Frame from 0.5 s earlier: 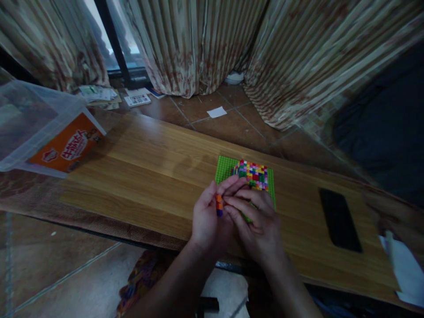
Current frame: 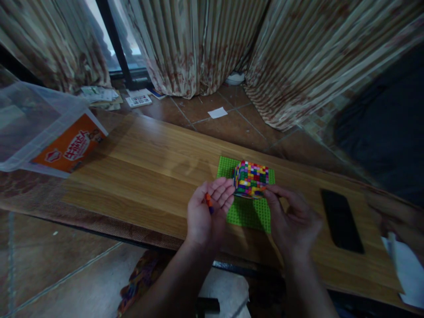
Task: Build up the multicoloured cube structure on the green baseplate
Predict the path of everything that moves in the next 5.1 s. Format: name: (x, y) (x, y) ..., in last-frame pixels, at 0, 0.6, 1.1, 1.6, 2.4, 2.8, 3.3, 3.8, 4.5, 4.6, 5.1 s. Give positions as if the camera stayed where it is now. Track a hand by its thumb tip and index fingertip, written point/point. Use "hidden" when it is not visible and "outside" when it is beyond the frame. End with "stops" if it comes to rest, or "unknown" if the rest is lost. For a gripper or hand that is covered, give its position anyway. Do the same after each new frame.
small orange brick: (264, 190) (250, 187) hidden hidden hidden hidden hidden hidden hidden hidden hidden
small purple brick: (211, 209) (211, 210) (216, 209) (229, 205) (229, 206) (229, 207) (247, 199) (252, 193) stops
left hand: (209, 182)/(224, 181) (209, 182)/(223, 182) (209, 181)/(223, 181) (207, 177)/(230, 177) (207, 177)/(234, 176) (203, 177)/(230, 175) (210, 181)/(226, 182) (215, 187)/(225, 186) (216, 187)/(226, 186) (216, 187)/(226, 186) (214, 184)/(229, 183)
right hand: (265, 193)/(263, 190) (253, 190)/(250, 189) (257, 185)/(260, 176) (255, 185)/(260, 176) (233, 210)/(226, 202) (235, 213)/(228, 211) (248, 205)/(251, 200) (257, 196)/(254, 194) (254, 193)/(251, 192) stops

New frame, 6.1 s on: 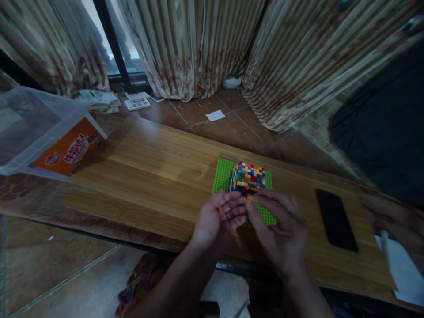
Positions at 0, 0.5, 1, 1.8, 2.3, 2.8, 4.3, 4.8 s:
small orange brick: (249, 201) (253, 191) (254, 192) (252, 192) hidden hidden hidden hidden
left hand: (225, 192)/(239, 195) (236, 195)/(241, 194) (243, 197)/(247, 192) (239, 196)/(244, 193) (221, 188)/(231, 188) (210, 182)/(232, 182) (197, 186)/(204, 185) (177, 185)/(182, 182)
right hand: (251, 206)/(249, 201) (256, 198)/(254, 191) (258, 198)/(255, 191) (262, 193)/(262, 185) (256, 188)/(257, 181) (241, 206)/(237, 197) (283, 191)/(280, 188) (286, 198)/(286, 193)

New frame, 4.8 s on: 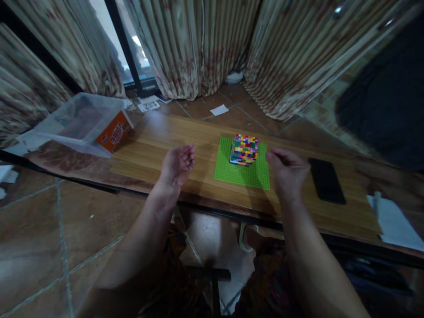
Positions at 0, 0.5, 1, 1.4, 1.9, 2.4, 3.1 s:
left hand: (187, 149)/(191, 146) (212, 157)/(215, 158) (218, 161)/(221, 163) (217, 162)/(220, 163) (218, 161)/(221, 163) (219, 160)/(222, 162) (231, 157)/(229, 156)
right hand: (268, 153)/(270, 151) (247, 151)/(245, 147) (241, 153)/(237, 150) (240, 153)/(239, 152) (241, 149)/(241, 147) (246, 144)/(245, 144) (263, 149)/(261, 147)

